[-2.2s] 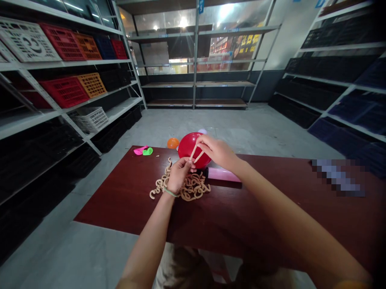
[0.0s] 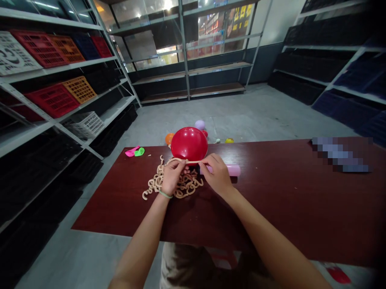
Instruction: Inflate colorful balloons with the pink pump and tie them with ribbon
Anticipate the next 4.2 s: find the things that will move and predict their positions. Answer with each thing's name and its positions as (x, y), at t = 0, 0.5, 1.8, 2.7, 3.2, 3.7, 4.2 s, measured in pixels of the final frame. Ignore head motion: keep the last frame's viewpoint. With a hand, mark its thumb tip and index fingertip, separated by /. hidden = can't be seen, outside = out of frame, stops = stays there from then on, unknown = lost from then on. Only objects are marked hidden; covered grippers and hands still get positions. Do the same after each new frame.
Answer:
red balloon: (189, 144) (195, 142) (184, 144) (188, 146) (193, 143) (191, 143) (175, 111)
beige ribbon: (187, 162) (189, 162) (186, 166) (189, 168) (185, 164) (188, 164) (184, 137)
left hand: (186, 160)/(188, 166) (190, 163)/(188, 166) (187, 167)/(187, 165) (193, 169)/(192, 167) (185, 163)/(185, 162) (188, 164)/(188, 163) (190, 140)/(190, 135)
right hand: (203, 162)/(201, 167) (205, 160)/(203, 162) (197, 166)/(195, 168) (195, 169)/(194, 169) (200, 164)/(197, 166) (201, 165)/(199, 165) (205, 166)/(201, 166)

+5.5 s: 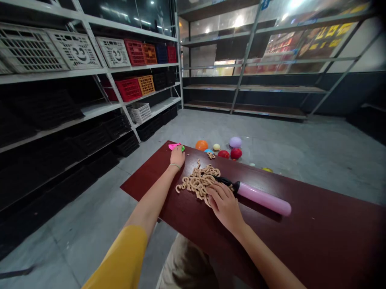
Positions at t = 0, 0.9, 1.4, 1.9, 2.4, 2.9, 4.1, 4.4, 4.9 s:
green balloon: (182, 149) (228, 171) (242, 195) (258, 195) (203, 157) (204, 158) (209, 159) (212, 160) (197, 162)
pink hand pump: (255, 195) (255, 195) (255, 195) (255, 195) (237, 189) (238, 185) (237, 185) (236, 185) (226, 186)
left hand: (183, 153)/(183, 147) (234, 164)/(234, 164) (249, 187)/(243, 189) (252, 202)/(250, 207) (210, 157)/(211, 155) (205, 157)/(207, 154) (218, 160)/(216, 156) (222, 163)/(220, 159) (203, 159)/(209, 163)
right hand: (212, 196)/(206, 189) (252, 180)/(249, 175) (255, 193)/(249, 189) (269, 187)/(262, 186) (251, 199)/(248, 183) (247, 197)/(247, 180) (246, 196)/(247, 180) (246, 196)/(248, 180) (236, 199)/(236, 181)

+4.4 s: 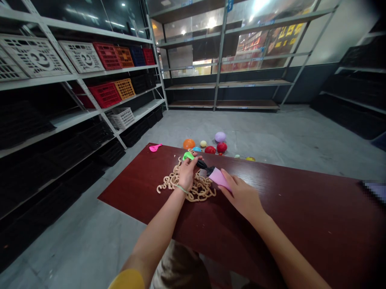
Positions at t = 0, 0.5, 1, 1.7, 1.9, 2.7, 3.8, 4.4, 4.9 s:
green balloon: (188, 156) (173, 160) (149, 157) (161, 152) (146, 161) (148, 156) (171, 145) (150, 150) (147, 149)
pink hand pump: (218, 177) (208, 180) (218, 179) (217, 178) (222, 178) (225, 176) (211, 182) (216, 181) (225, 176)
left hand: (197, 157)/(196, 154) (178, 157)/(185, 159) (159, 155)/(163, 160) (176, 154)/(179, 160) (163, 155)/(165, 160) (168, 158)/(168, 162) (187, 159)/(188, 163) (177, 157)/(177, 161) (173, 155)/(173, 159)
right hand: (222, 185)/(222, 170) (214, 189)/(212, 172) (230, 187)/(226, 175) (231, 186)/(228, 175) (237, 185)/(233, 173) (239, 183)/(235, 172) (222, 190)/(219, 175) (228, 187)/(227, 175) (239, 182)/(237, 171)

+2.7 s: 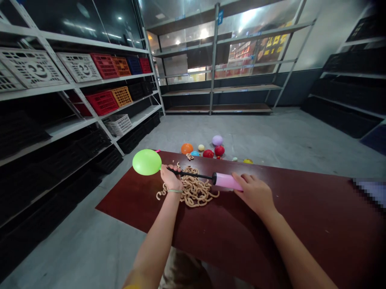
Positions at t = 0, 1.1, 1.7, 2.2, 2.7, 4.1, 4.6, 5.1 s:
green balloon: (147, 162) (169, 150) (149, 157) (145, 155) (167, 147) (156, 153) (141, 158) (166, 143)
pink hand pump: (223, 180) (210, 186) (215, 185) (224, 179) (212, 184) (217, 183) (222, 180) (210, 183)
left hand: (167, 163)/(167, 168) (186, 164)/(187, 168) (175, 163)/(175, 166) (172, 161)/(172, 165) (186, 162)/(188, 168) (182, 160)/(185, 165) (169, 160)/(171, 163) (183, 161)/(186, 166)
right hand: (237, 186)/(233, 175) (221, 194)/(217, 178) (227, 191)/(225, 179) (237, 185)/(235, 174) (223, 192)/(221, 179) (227, 191)/(226, 179) (236, 187)/(232, 176) (220, 193)/(219, 181)

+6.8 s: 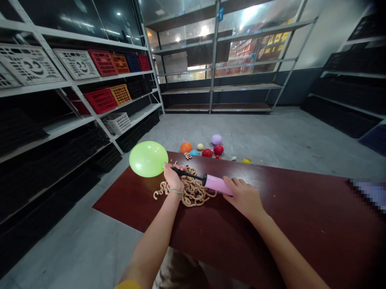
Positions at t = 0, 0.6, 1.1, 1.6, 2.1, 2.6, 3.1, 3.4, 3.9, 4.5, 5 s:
green balloon: (148, 159) (145, 164) (133, 159) (149, 148) (190, 142) (230, 158) (244, 162) (253, 162) (251, 157) (207, 154) (213, 156)
pink hand pump: (214, 183) (211, 181) (223, 177) (220, 182) (222, 182) (223, 186) stops
left hand: (166, 162)/(171, 167) (172, 161)/(176, 166) (163, 160)/(169, 166) (176, 159)/(180, 167) (198, 165)/(197, 177) (223, 190)/(214, 202) (223, 185)/(215, 196) (218, 177)/(215, 188) (218, 178)/(213, 180) (197, 167)/(196, 169) (196, 166)/(195, 168)
right hand: (227, 192)/(224, 179) (223, 190)/(220, 178) (231, 185)/(233, 172) (226, 190)/(227, 174) (231, 183)/(227, 173) (225, 184)/(212, 178) (227, 183)/(223, 178) (232, 180)/(227, 174) (228, 183)/(222, 175) (203, 199)/(199, 198) (219, 185)/(212, 179)

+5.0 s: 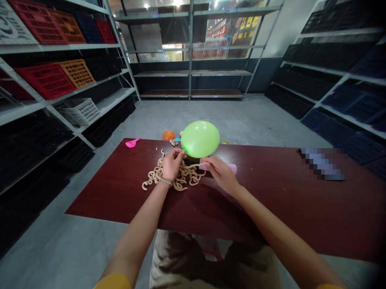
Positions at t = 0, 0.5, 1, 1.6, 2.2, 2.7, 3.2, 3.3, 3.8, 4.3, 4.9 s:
green balloon: (200, 139) (205, 140) (204, 139) (203, 141) (193, 137) (191, 126) (186, 134) (189, 134) (189, 139) (190, 139) (187, 136)
beige ribbon: (194, 166) (203, 146) (201, 135) (174, 124) (179, 141) (181, 152) (182, 148) (183, 148) (186, 145) (195, 147) (192, 151)
left hand: (185, 151)/(184, 153) (183, 150)/(183, 152) (184, 150)/(184, 151) (185, 153)/(186, 153) (174, 146)/(175, 147) (175, 147)/(175, 150) (175, 146)/(174, 150) (175, 146)/(175, 150) (180, 150)/(178, 147) (190, 156)/(190, 156) (189, 155)/(188, 161)
right hand: (209, 165)/(202, 161) (215, 125)/(209, 125) (204, 113)/(201, 117) (177, 102)/(173, 102) (190, 140)/(186, 140) (191, 148)/(188, 150) (191, 142)/(187, 146) (193, 141)/(189, 145) (193, 136)/(188, 136) (197, 134)/(192, 136) (192, 143)/(192, 141)

